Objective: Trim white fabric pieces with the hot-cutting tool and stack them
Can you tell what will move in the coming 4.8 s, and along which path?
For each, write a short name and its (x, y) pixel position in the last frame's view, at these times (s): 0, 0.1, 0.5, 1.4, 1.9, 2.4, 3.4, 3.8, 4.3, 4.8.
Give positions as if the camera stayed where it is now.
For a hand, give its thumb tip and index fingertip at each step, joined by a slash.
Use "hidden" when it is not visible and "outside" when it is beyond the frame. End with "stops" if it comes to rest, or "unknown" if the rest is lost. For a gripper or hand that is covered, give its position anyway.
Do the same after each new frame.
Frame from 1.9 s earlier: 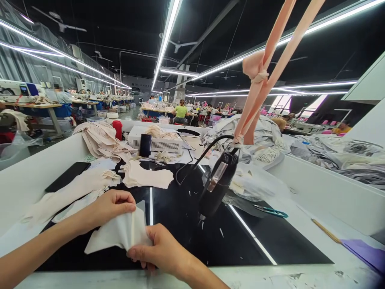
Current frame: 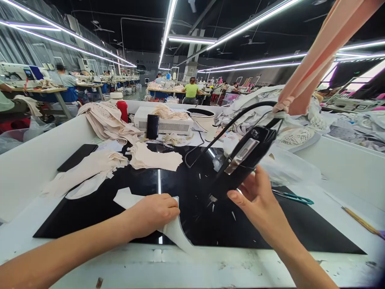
white fabric piece: (161, 222) (162, 223) (156, 219) (153, 217) (153, 217) (153, 217) (152, 218) (152, 219) (151, 218) (150, 214)
black hot-cutting tool: (241, 165) (241, 161) (223, 154) (218, 159) (216, 159) (217, 158) (216, 157) (214, 159) (207, 160) (224, 161)
left hand: (169, 210)/(171, 220) (168, 210)/(170, 220) (166, 215)/(173, 224) (168, 215)/(176, 222) (175, 214)/(179, 215) (178, 215)/(178, 214) (169, 217)/(177, 214) (168, 217)/(177, 213) (166, 216)/(178, 214) (161, 204)/(168, 204)
right hand: (227, 185)/(237, 163) (227, 175)/(236, 155) (193, 155)/(211, 156) (191, 160)/(204, 156) (193, 159)/(204, 157) (193, 159)/(204, 157) (190, 159)/(203, 157) (188, 160)/(200, 158) (184, 162)/(196, 158) (196, 161)/(210, 157)

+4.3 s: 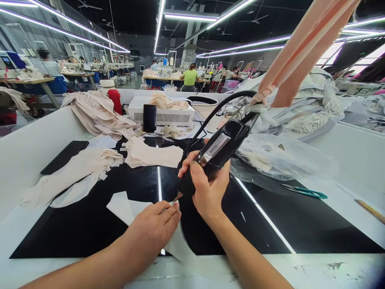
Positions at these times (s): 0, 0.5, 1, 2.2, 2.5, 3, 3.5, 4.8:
white fabric piece: (150, 219) (150, 215) (135, 202) stops
black hot-cutting tool: (214, 157) (235, 158) (255, 175) (248, 177) (251, 180) (251, 186) (255, 185) (245, 171)
left hand: (167, 218)/(180, 214) (161, 204)/(168, 204) (181, 226)/(184, 221) (183, 230)/(181, 230) (182, 230)/(180, 232) (181, 232)/(180, 233) (169, 234)/(176, 233) (174, 236)/(176, 237)
right hand: (186, 160)/(201, 156) (203, 160)/(220, 154) (218, 176)/(234, 168) (209, 179)/(228, 172) (212, 180)/(230, 172) (211, 186)/(228, 172) (213, 188)/(232, 171) (203, 173)/(224, 156)

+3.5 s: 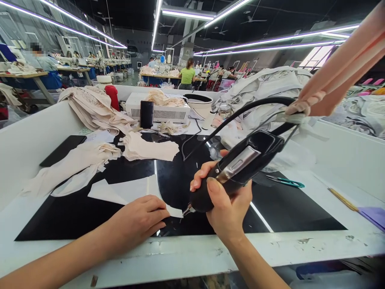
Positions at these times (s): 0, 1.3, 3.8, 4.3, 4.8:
white fabric piece: (132, 191) (135, 192) hidden hidden (141, 230)
black hot-cutting tool: (237, 169) (229, 158) (218, 162) (219, 159) (230, 155)
right hand: (202, 173)/(219, 159) (194, 161)/(213, 146) (191, 164)/(207, 162) (191, 163)/(207, 156) (194, 165)/(218, 148)

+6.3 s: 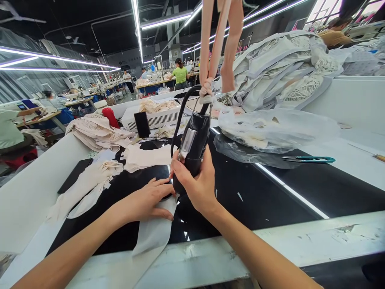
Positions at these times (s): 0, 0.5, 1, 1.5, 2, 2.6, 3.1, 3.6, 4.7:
white fabric piece: (153, 234) (154, 236) (153, 236) (156, 235) (154, 239) (154, 236) (156, 240) (159, 244) (166, 253)
black hot-cutting tool: (192, 148) (194, 152) (192, 155) (196, 162) (198, 161) (199, 156) (206, 161) (183, 151) (182, 148)
left hand: (171, 219)/(178, 201) (173, 222)/(183, 195) (171, 224)/(183, 195) (171, 219)/(174, 195) (158, 218)/(167, 223) (156, 199)/(159, 205) (151, 211)/(159, 214) (153, 217)/(161, 218) (157, 225)/(170, 222)
right hand: (169, 159)/(182, 154) (169, 165)/(181, 157) (167, 168)/(177, 161) (171, 170)/(182, 161) (171, 166)/(184, 161) (173, 165)/(187, 158) (178, 175)/(191, 156) (157, 163)/(173, 151) (156, 163)/(172, 150)

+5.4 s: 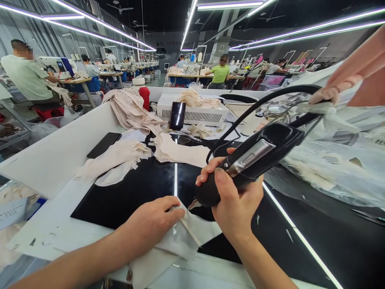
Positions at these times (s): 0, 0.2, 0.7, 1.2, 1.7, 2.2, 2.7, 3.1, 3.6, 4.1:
white fabric piece: (173, 241) (172, 238) (176, 240) (175, 239) (177, 239) (179, 233) stops
black hot-cutting tool: (248, 162) (266, 162) (272, 173) (254, 169) (286, 176) (293, 184) (292, 182) (294, 183) (290, 182) (284, 181)
left hand: (172, 213)/(182, 216) (172, 211)/(180, 213) (182, 219)/(184, 225) (179, 220)/(188, 223) (175, 221)/(187, 224) (195, 223)/(195, 230) (187, 226)/(195, 234) (185, 227)/(196, 233) (182, 228)/(197, 230) (183, 227)/(199, 230)
right hand: (212, 164)/(228, 158) (223, 164)/(241, 155) (231, 172)/(246, 166) (212, 170)/(229, 169) (239, 173)/(253, 167) (245, 184)/(257, 179) (247, 183)/(258, 178) (244, 183)/(256, 176) (241, 182)/(252, 176) (234, 180)/(250, 175)

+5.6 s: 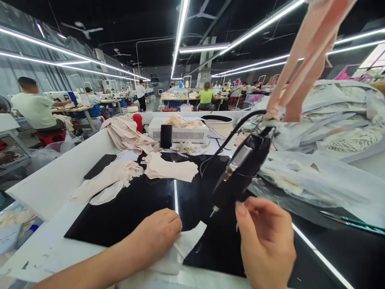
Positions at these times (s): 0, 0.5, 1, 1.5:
white fabric piece: (173, 254) (175, 201) (172, 169) (173, 171)
left hand: (174, 231)/(175, 237) (172, 162)/(176, 161) (164, 158)/(162, 155) (162, 164)/(159, 160)
right hand: (233, 204)/(241, 200) (179, 192)/(174, 193) (183, 161)/(186, 157) (182, 164)/(185, 159)

